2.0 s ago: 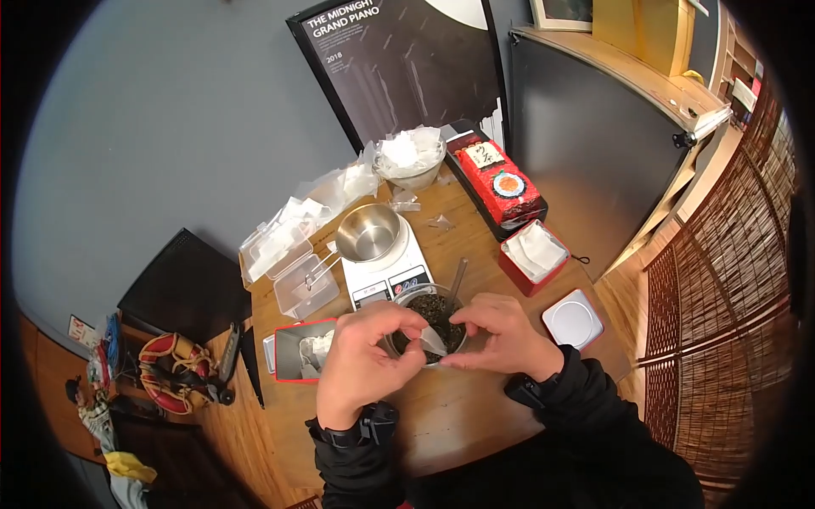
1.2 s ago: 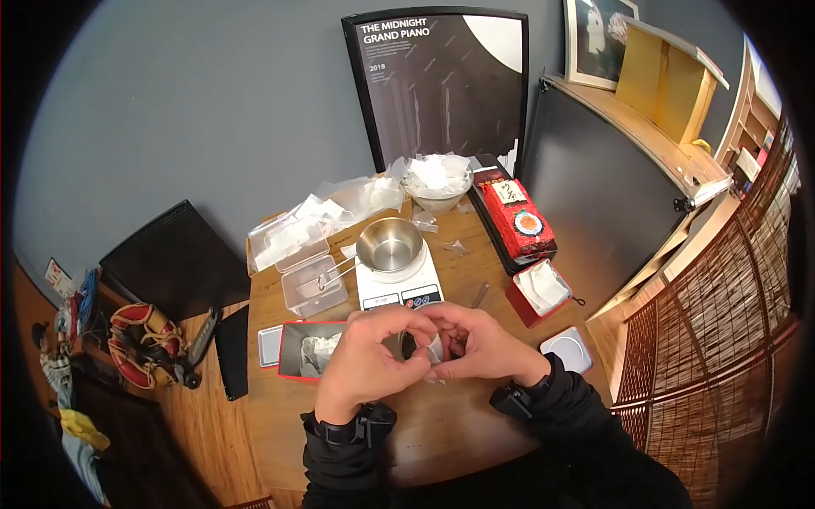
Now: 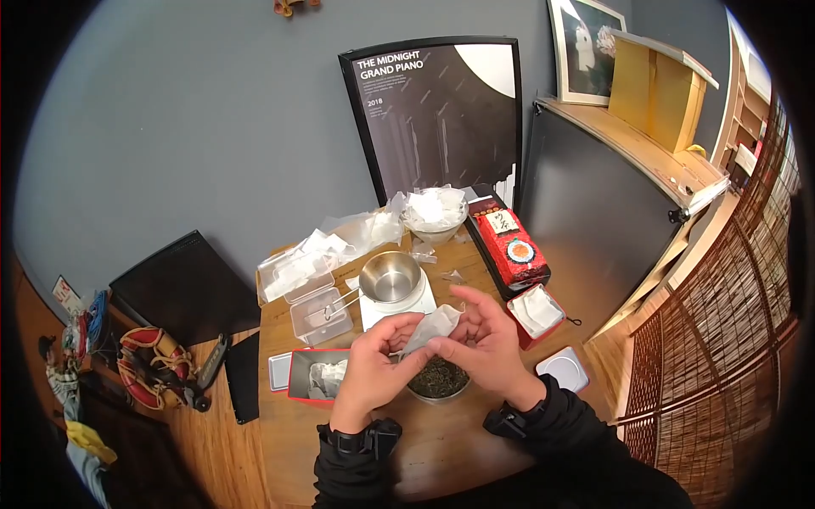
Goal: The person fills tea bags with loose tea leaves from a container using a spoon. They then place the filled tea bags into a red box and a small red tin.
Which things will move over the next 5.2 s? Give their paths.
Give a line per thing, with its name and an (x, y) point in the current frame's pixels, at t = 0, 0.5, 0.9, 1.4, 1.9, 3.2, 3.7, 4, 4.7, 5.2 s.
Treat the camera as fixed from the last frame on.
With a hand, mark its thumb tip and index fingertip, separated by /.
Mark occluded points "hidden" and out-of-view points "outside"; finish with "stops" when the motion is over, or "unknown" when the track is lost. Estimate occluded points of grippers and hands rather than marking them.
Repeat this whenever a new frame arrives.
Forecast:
white drawstring tea bag: (432, 328) (425, 335) (425, 334) (420, 335) (424, 322) (419, 333) (415, 361) (421, 360) (425, 357) (419, 347)
left hand: (431, 352)/(421, 315) (423, 355)/(418, 320) (425, 355)/(421, 321) (423, 352)/(421, 321) (410, 339)/(408, 303) (411, 354)/(405, 321) (405, 373)/(409, 349) (414, 370)/(421, 345) (412, 364)/(419, 342) (403, 355)/(408, 330)
right hand: (434, 343)/(448, 294) (444, 348)/(449, 323) (444, 341)/(451, 320) (442, 340)/(445, 328) (450, 321)/(449, 314) (442, 329)/(445, 325) (469, 328)/(471, 329) (470, 336)/(472, 337) (466, 339)/(470, 340) (454, 360)/(453, 349)

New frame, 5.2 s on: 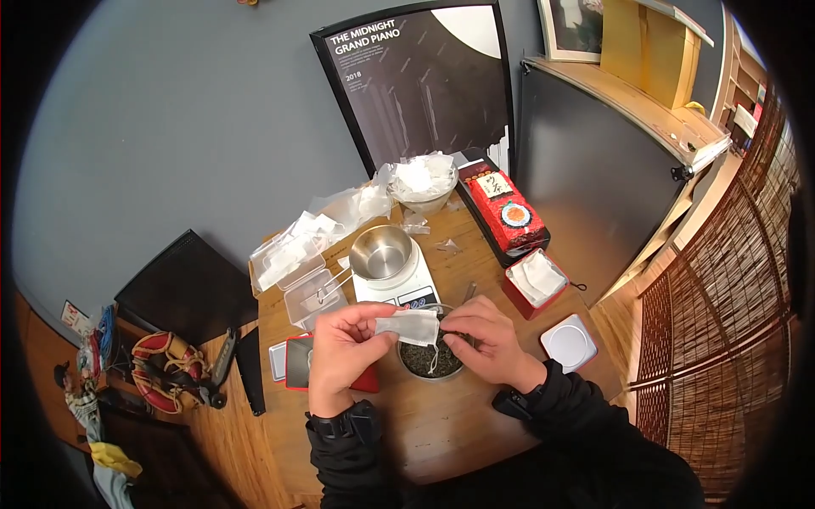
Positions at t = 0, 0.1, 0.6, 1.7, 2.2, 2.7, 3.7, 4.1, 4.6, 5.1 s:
white drawstring tea bag: (410, 327) (410, 326) (408, 321) (412, 331) (406, 326) (405, 324) (427, 310) (422, 308) (416, 309) (414, 322)
left hand: (393, 337)/(396, 310) (392, 332)/(393, 305) (389, 331)/(389, 303) (430, 354)/(433, 333) (415, 342)/(416, 325) (411, 338)/(410, 319) (419, 334)/(419, 303) (425, 341)/(413, 299) (416, 338)/(403, 299) (406, 345)/(402, 310)
right hand: (449, 338)/(446, 327) (447, 342)/(444, 328) (437, 341)/(435, 325) (419, 337)/(425, 328) (427, 330)/(432, 323) (418, 336)/(424, 321) (445, 295)/(453, 312) (441, 301)/(446, 320) (439, 303)/(437, 318) (477, 290)/(468, 293)

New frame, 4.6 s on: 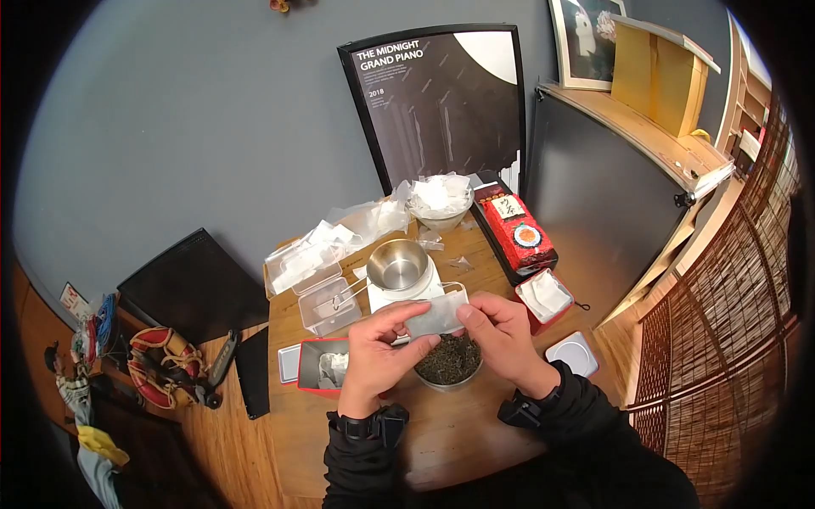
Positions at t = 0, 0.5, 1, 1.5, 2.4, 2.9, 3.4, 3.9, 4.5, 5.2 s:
white drawstring tea bag: (437, 316) (432, 328) (440, 345) (438, 343) (430, 345) (430, 329) (439, 331) (446, 347) (450, 342) (542, 288)
left hand: (434, 343)/(426, 305) (423, 350)/(422, 317) (433, 357)/(445, 332) (425, 351)/(437, 328) (415, 354)/(429, 325) (419, 345)/(423, 313) (431, 354)/(432, 309) (449, 360)/(448, 320) (441, 341)/(441, 333) (441, 342)/(438, 318)
right hand: (460, 310)/(456, 324) (493, 301)/(484, 304) (488, 318)/(488, 320) (486, 318)/(487, 321) (483, 320)/(485, 323) (470, 345)/(470, 333) (464, 352)/(463, 339) (469, 351)/(466, 337) (467, 346)/(470, 331) (558, 275)/(556, 271)

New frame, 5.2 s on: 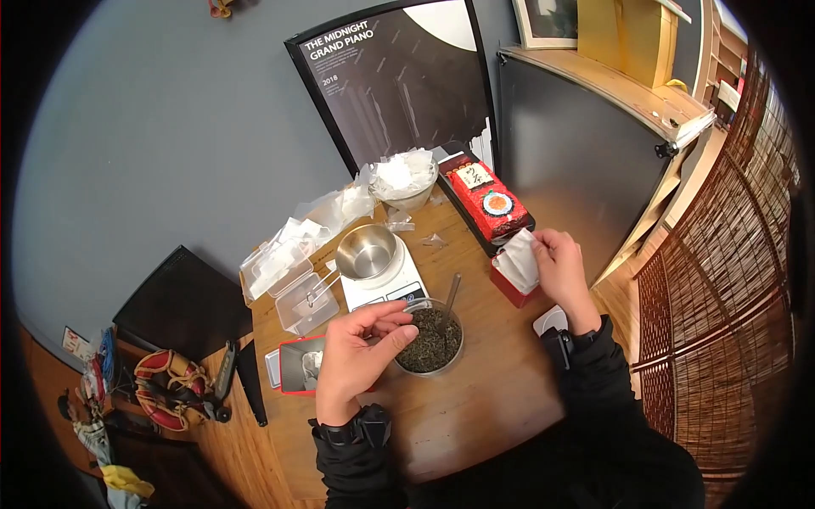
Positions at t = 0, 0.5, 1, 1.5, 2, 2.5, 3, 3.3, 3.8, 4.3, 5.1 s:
white drawstring tea bag: hidden hidden hidden hidden hidden hidden hidden hidden (338, 356) (312, 362) (370, 360)
left hand: (410, 331)/(404, 305) (404, 331)/(399, 307) (350, 315)/(348, 303) (313, 307)/(317, 304) (312, 360)/(310, 351) (331, 358)/(329, 353) (332, 361)/(332, 353) (332, 361)/(332, 354) (332, 362)/(333, 357) (291, 367)/(290, 358) (349, 363)/(348, 340)
right hand: (534, 243)/(532, 238) (521, 260)/(525, 260) (514, 266)/(512, 255) (510, 269)/(507, 269) (512, 259)/(514, 257) (509, 258)/(512, 258) (503, 263)/(508, 263) (502, 264)/(506, 264) (500, 266)/(503, 266) (501, 267)/(503, 266) (390, 355)/(390, 334)

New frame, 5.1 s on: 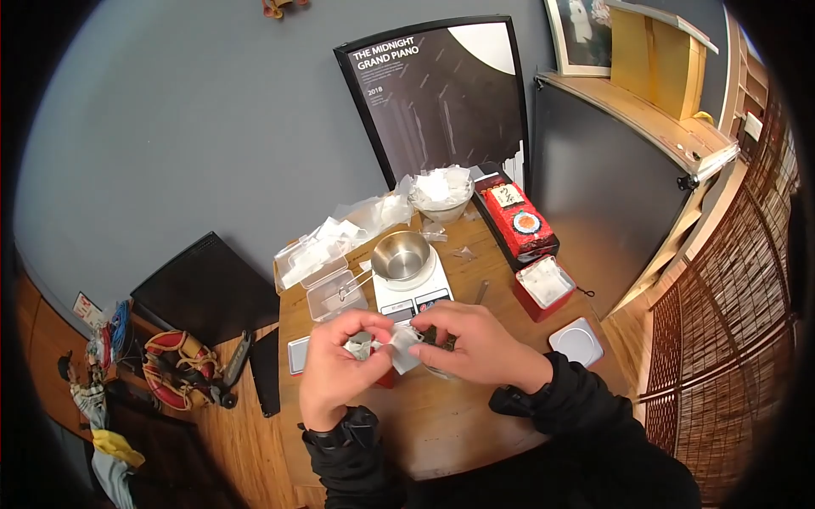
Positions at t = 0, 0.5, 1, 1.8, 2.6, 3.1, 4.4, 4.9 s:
white drawstring tea bag: (402, 347) (409, 319) (419, 300) (422, 309) (418, 312) (416, 304) (419, 302) (408, 314)
left hand: (383, 349)/(385, 327) (410, 335)/(390, 277) (449, 317)/(410, 271) (427, 324)/(417, 286) (427, 323)/(419, 288) (420, 322)/(412, 281) (420, 335)/(409, 297) (394, 328)/(391, 310)
right hand: (422, 344)/(423, 326) (428, 318)/(427, 314) (439, 303)/(437, 299) (442, 315)/(440, 289) (432, 322)/(429, 303) (434, 306)/(429, 294) (441, 299)/(427, 305) (451, 287)/(439, 295)

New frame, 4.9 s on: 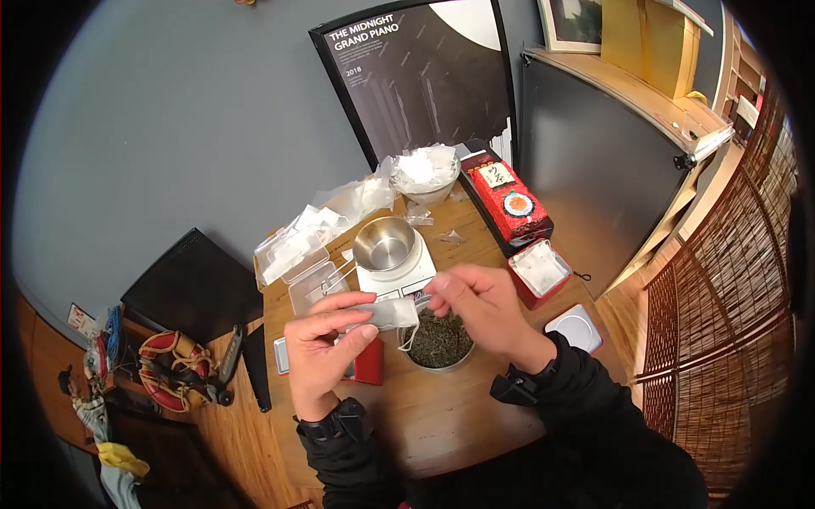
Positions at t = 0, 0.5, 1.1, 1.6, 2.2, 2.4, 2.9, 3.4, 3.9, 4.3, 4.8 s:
white drawstring tea bag: (390, 314) (425, 330) (425, 326) (423, 324) (419, 329) (418, 329) (402, 300) (401, 298) (406, 295) (416, 294) (416, 286)
left hand: (375, 331)/(371, 311) (421, 331)/(422, 319) (419, 322)/(419, 311) (418, 320)/(411, 308) (412, 322)/(410, 310) (409, 323)/(410, 308) (394, 319)/(383, 293) (394, 315)/(364, 276) (392, 306)/(371, 272) (399, 307)/(382, 273) (413, 314)/(383, 266)
right hand: (436, 282)/(424, 291) (445, 274)/(436, 279) (438, 277)/(431, 283) (437, 277)/(430, 284) (435, 277)/(430, 285) (434, 279)/(430, 285) (439, 272)/(435, 276) (429, 296)/(423, 294) (431, 290)/(424, 290) (437, 279)/(429, 282) (433, 285)/(424, 283)

